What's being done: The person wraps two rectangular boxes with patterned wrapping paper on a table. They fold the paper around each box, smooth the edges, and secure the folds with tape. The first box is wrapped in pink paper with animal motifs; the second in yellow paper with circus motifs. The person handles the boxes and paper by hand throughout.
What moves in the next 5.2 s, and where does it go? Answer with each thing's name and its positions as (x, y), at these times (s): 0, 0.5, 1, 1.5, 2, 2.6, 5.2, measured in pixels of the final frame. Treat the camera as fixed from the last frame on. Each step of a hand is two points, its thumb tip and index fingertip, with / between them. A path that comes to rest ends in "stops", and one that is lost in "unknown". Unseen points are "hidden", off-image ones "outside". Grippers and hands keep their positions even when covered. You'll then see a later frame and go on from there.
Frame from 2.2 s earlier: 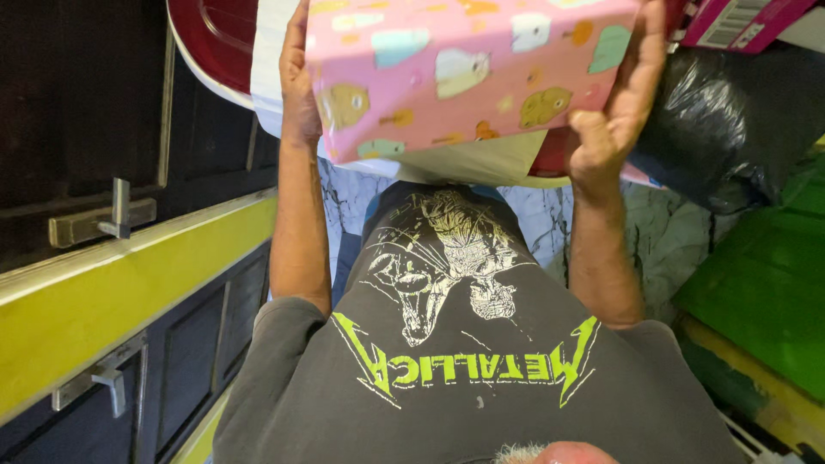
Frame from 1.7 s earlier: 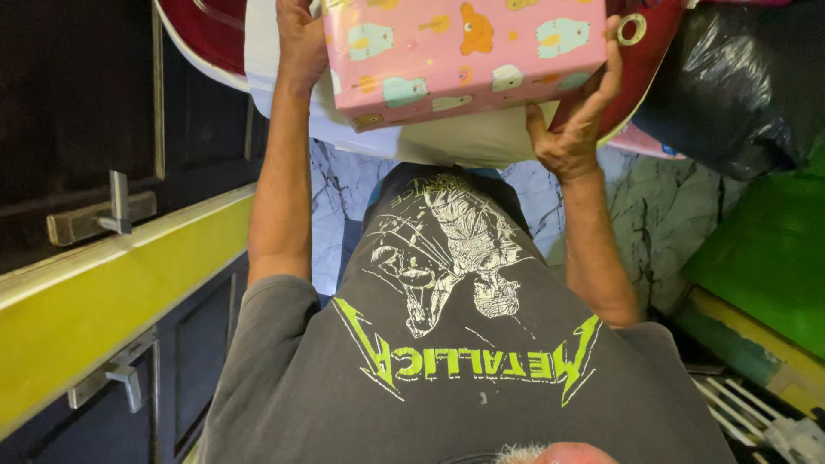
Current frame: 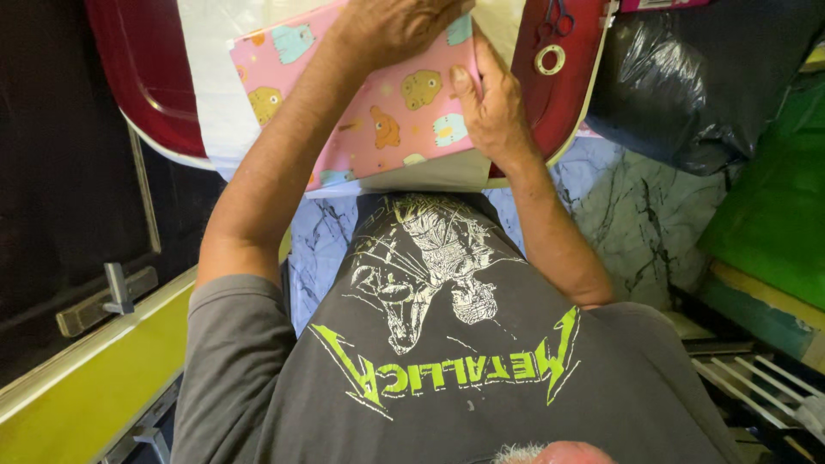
box wrapped in pink animal paper: (361, 93) (361, 91) (357, 94) (371, 83) (370, 88) (361, 88) (372, 77)
right hand: (456, 66)/(468, 16) (456, 68)/(465, 20) (457, 70)/(472, 24) (455, 64)/outside (453, 72)/outside (432, 89)/(471, 11) (427, 70)/(476, 19)

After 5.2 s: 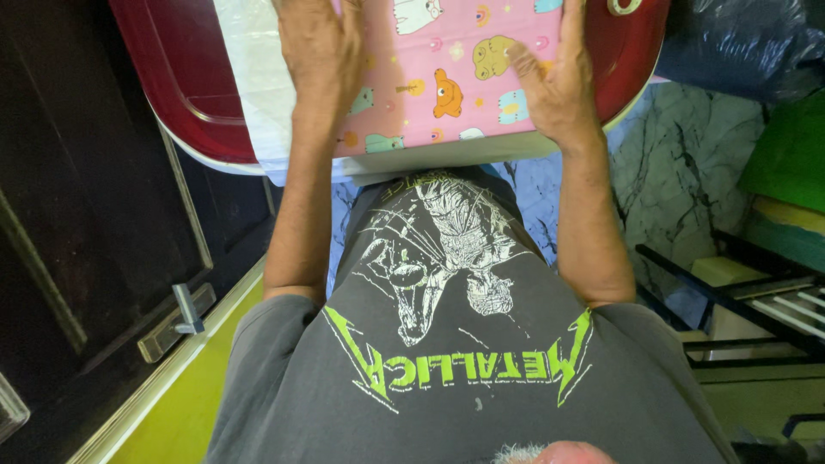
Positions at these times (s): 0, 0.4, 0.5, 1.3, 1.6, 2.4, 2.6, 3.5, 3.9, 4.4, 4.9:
box wrapped in pink animal paper: (445, 52) (446, 52) (448, 55) (393, 51) (365, 48) (240, 23) (239, 23) (261, 34) (266, 45) (285, 42) (290, 35)
white-backed wrapping paper sheet: (258, 71) (258, 71) (258, 71) (258, 71) (258, 71) (450, 85) (446, 83) (430, 81) (422, 81) (436, 78) (452, 75)
right hand: (514, 41)/outside (543, 75)/(558, 25) (540, 83)/(554, 33) (539, 56)/outside (545, 42)/(580, 5) (558, 13)/outside (557, 6)/outside (545, 1)/outside outside outside outside

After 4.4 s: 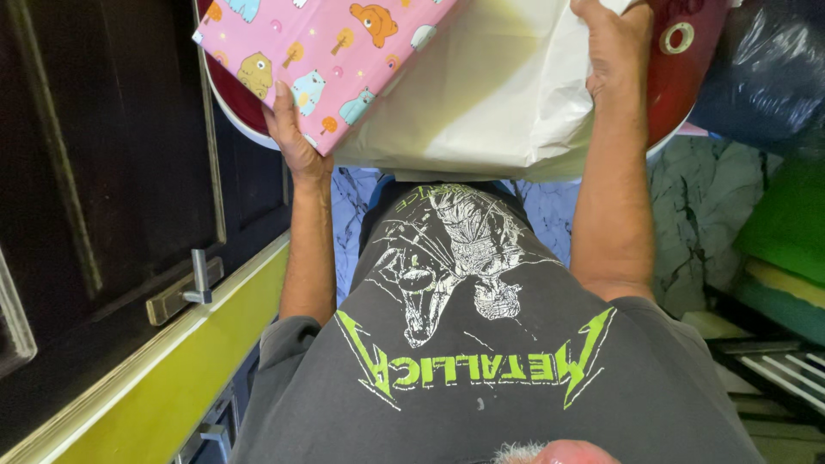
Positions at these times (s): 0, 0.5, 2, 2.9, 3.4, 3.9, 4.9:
box wrapped in pink animal paper: (322, 45) (328, 38) (239, 36) (212, 36) stops
white-backed wrapping paper sheet: (470, 77) (484, 76) (500, 70) (497, 85) (493, 86) outside outside
left hand: (277, 89)/(267, 60) (282, 81)/(277, 52) (237, 81)/(241, 77) (444, 106)/(412, 49) (446, 84)/(412, 22) (446, 79)/(409, 20) (593, 29)/outside
right hand: (577, 1)/outside (600, 4)/outside (658, 18)/(676, 15) (621, 70)/(689, 36) (516, 95)/(574, 43) (518, 81)/(574, 25) unknown

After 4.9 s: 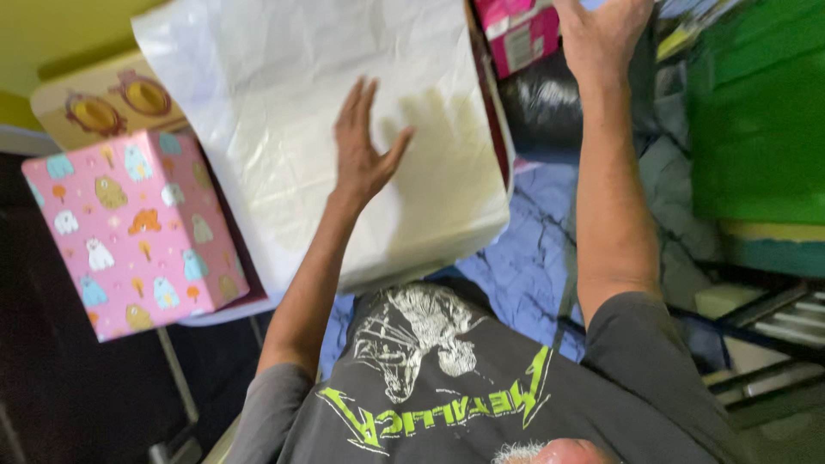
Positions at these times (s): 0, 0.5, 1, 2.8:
magenta QIAN carton: (513, 10) outside outside (345, 116)
left hand: (408, 133)/(369, 84) outside outside (328, 201)/(271, 143)

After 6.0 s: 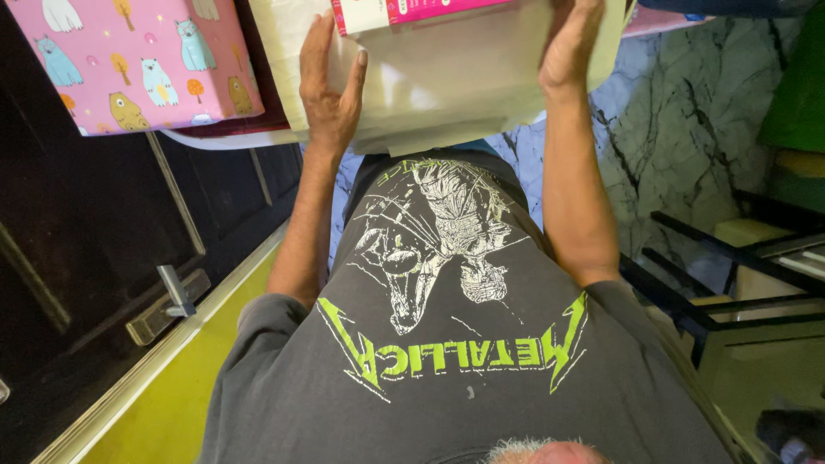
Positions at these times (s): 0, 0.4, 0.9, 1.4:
white-backed wrapping paper sheet: (445, 71) (445, 71) (459, 58) (478, 68)
left hand: (361, 54)/(331, 17) (351, 140)/(320, 143) (332, 121)/(325, 126) (338, 123)/(338, 139)
right hand: outside (556, 87)/(560, 108) (563, 96)/(558, 89) (594, 94)/(628, 81)

